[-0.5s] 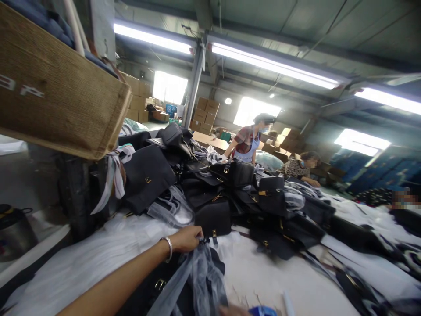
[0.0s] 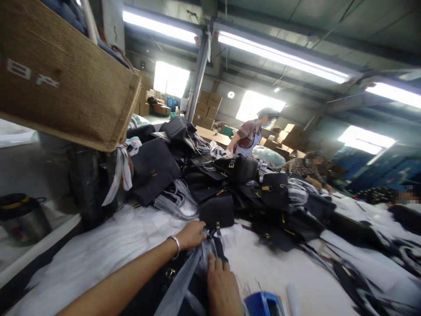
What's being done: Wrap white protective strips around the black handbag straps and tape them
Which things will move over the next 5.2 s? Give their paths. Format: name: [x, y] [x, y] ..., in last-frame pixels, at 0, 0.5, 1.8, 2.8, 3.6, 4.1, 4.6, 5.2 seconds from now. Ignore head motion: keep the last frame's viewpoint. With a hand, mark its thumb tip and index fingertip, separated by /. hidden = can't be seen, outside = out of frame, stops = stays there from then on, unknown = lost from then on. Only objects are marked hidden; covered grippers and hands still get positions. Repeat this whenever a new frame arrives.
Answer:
black handbag with gold zipper and wrapped handles: [184, 285] [184, 291] outside outside outside outside hidden outside
right hand: [217, 275]/[208, 258] [251, 261]/[249, 248] [213, 290]/[206, 276] unknown

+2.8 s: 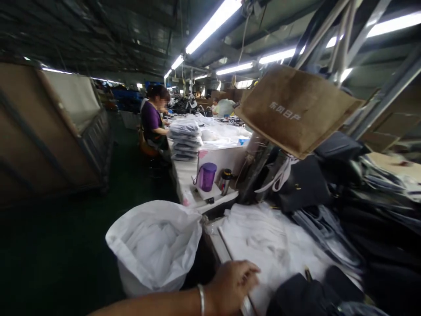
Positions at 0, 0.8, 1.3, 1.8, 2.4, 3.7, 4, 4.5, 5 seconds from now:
black handbag with gold zipper and wrapped handles: [319, 300] outside outside outside outside outside outside outside outside
white protective strip: hidden [171, 233] [287, 249] [335, 303] outside outside outside outside outside
left hand: [255, 279]/[261, 272] [175, 231]/[173, 235] [292, 258]/[296, 251] [339, 310]/[346, 307] outside outside outside outside outside

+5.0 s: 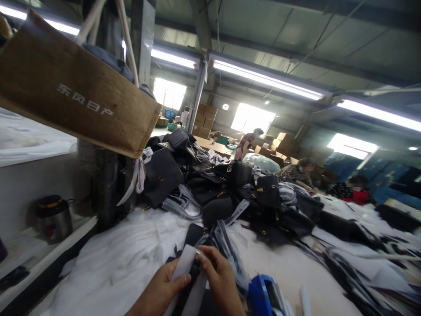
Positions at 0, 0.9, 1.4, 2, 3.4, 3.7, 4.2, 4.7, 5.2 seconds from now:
black handbag with gold zipper and wrapped handles: [199, 294] [194, 302] [196, 304] [193, 312] outside outside [197, 315] [208, 299] outside
white protective strip: [189, 276] [186, 281] [195, 280] [192, 278] [195, 284] [194, 280] [194, 278] [201, 278] [200, 284]
left hand: [195, 276]/[201, 261] [190, 280]/[199, 270] [194, 275]/[202, 270] [199, 277]/[205, 269] [200, 271]/[206, 286] [198, 267]/[204, 286] [199, 269]/[202, 280] [207, 277]/[203, 287] [204, 281]/[206, 283]
right hand: [201, 255]/[197, 253] [202, 257]/[199, 257] [220, 262]/[211, 251] [203, 272]/[197, 270] [206, 268]/[201, 271] [203, 259]/[203, 270] [205, 256]/[206, 270] [208, 267]/[209, 266] [210, 270]/[207, 264]

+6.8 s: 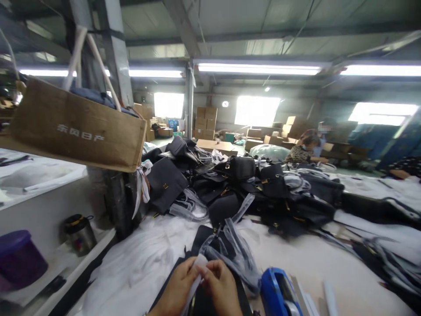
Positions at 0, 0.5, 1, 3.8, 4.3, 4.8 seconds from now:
black handbag with gold zipper and wrapped handles: [207, 290] [201, 295] [211, 298] hidden outside [207, 297]
white protective strip: [197, 275] [194, 272] [194, 270] hidden [208, 285] [195, 279]
left hand: [203, 262]/[210, 266] [198, 266]/[201, 256] [199, 264]/[200, 254] unknown
right hand: [203, 266]/[206, 271] [198, 270]/[195, 268] [199, 264]/[194, 267] outside outside unknown

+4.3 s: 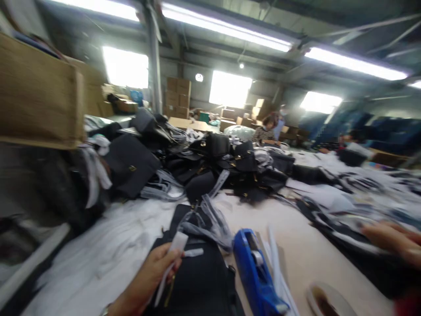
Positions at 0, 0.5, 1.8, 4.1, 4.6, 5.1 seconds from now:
black handbag with gold zipper and wrapped handles: [194, 276] [172, 267] [165, 262] [167, 249] [171, 258] [154, 285]
white protective strip: [173, 255] [159, 255] [158, 249] [153, 256] [136, 255] [130, 271]

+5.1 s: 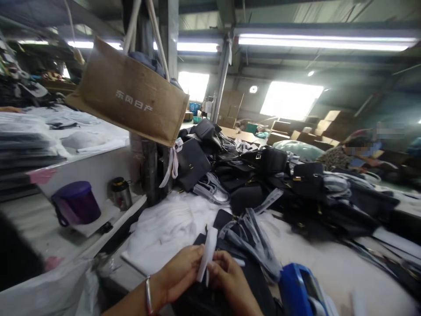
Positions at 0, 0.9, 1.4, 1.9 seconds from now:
left hand: [206, 244]/[215, 260] [211, 246]/[217, 251] [221, 259]/[219, 265] [222, 254]/[221, 257]
right hand: [208, 262]/[209, 261] [206, 253]/[211, 262] [215, 261]/[215, 260] [214, 250]/[213, 255]

